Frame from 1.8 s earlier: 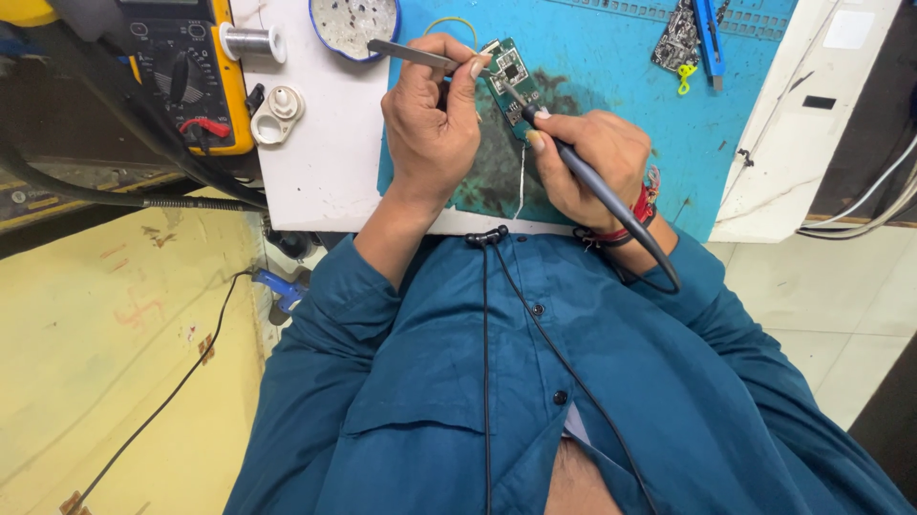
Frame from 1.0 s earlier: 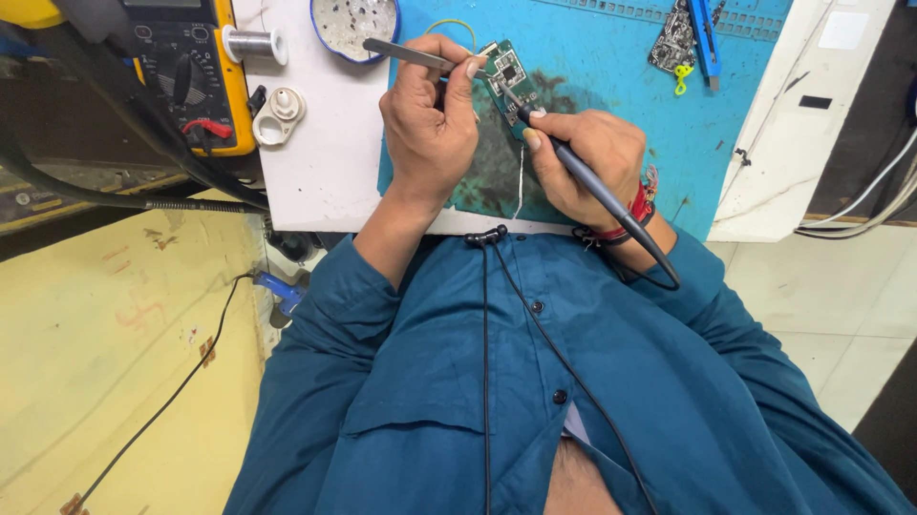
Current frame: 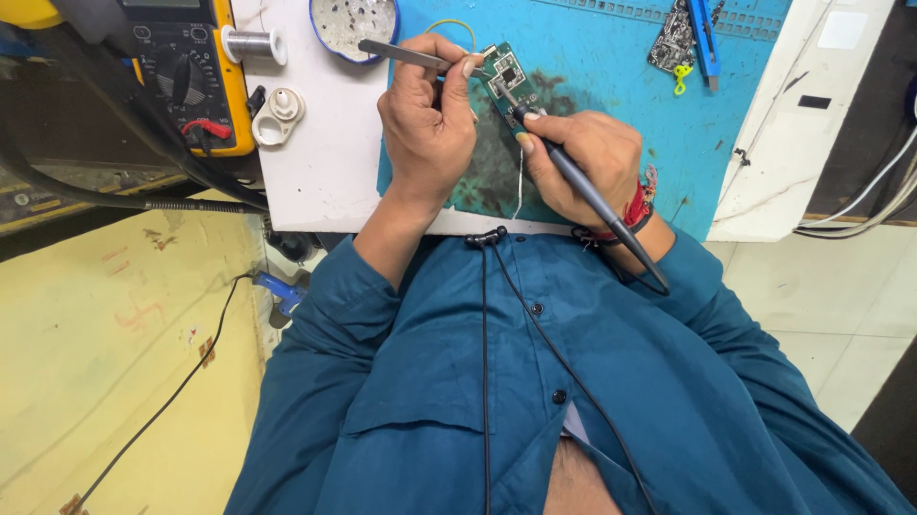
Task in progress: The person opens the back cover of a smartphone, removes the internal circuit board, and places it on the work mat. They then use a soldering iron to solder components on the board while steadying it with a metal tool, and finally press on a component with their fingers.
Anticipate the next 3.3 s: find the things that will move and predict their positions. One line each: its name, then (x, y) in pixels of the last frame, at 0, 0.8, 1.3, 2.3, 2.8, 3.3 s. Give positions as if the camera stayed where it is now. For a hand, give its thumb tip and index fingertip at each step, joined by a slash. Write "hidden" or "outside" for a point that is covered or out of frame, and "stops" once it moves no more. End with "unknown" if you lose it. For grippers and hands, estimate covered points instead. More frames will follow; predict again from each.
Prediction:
green circuit board with white wire: (513, 89) (509, 94) (526, 67) (537, 52) stops
soldering iron: (566, 166) (553, 128) (571, 99) (579, 151) stops
metal tweezers: (417, 59) (418, 57) (431, 58) (436, 64) (434, 64) (440, 68)
left hand: (466, 59)/(459, 54) (469, 60)/(460, 53) (476, 62)/(466, 56) (478, 64)/(473, 59) (480, 64)/(473, 56) (482, 64)/(481, 54)
right hand: (524, 136)/(533, 120) (530, 125)/(534, 87) (564, 92)/(552, 48) (537, 125)/(552, 112) (547, 122)/(561, 114) (537, 127)/(555, 112)

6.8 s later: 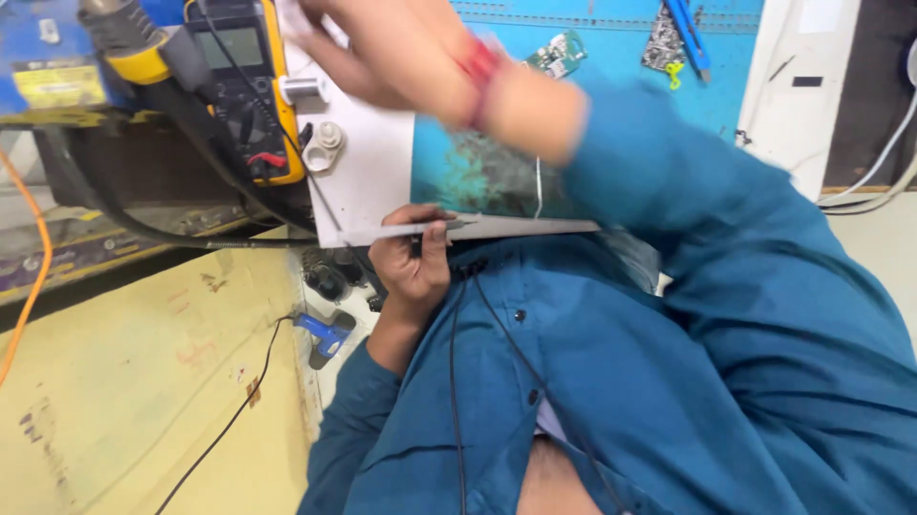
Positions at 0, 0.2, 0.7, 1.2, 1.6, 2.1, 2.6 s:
green circuit board with white wire: (549, 60) (549, 60) (555, 66) (554, 72) (550, 81) (551, 73) (548, 73)
metal tweezers: (411, 229) (468, 195) (631, 98) (663, 76) stops
left hand: (443, 220)/(435, 209) (523, 193)/(516, 187) (516, 113)/(502, 58) (522, 119)/(514, 79) (535, 130)/(525, 69) (532, 130)/(530, 62) (535, 129)/(529, 60)
right hand: (338, 100)/(320, 59) (500, 190)/(482, 152) (626, 100)/(628, 82) (666, 69)/(677, 50) (593, 107)/(604, 82) (550, 137)/(539, 88) (560, 138)/(536, 89)

